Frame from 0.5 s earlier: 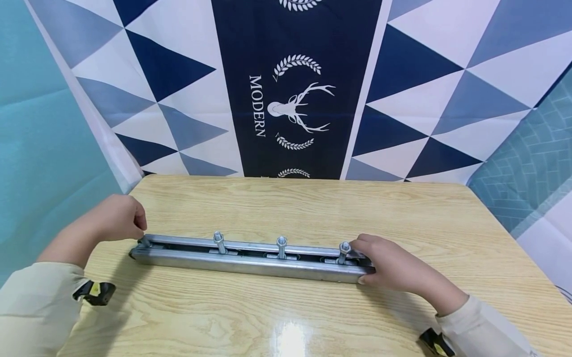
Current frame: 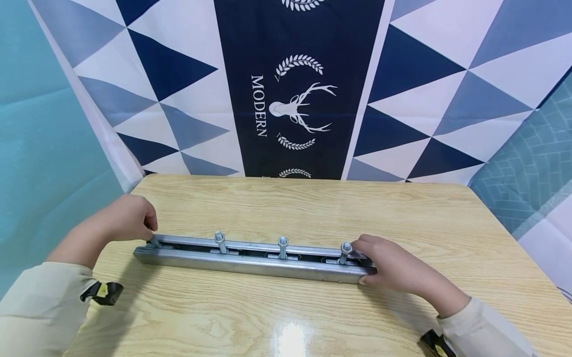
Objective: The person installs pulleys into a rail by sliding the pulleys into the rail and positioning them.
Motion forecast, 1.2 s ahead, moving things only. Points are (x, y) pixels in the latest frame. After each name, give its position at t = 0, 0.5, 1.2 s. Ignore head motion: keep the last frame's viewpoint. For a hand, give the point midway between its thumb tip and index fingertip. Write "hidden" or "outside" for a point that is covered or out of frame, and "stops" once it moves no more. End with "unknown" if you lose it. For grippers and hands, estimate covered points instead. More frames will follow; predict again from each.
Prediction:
metal pulley with bolt: (154, 242) (161, 242) (167, 242)
left hand: (161, 234) (169, 235) (173, 237)

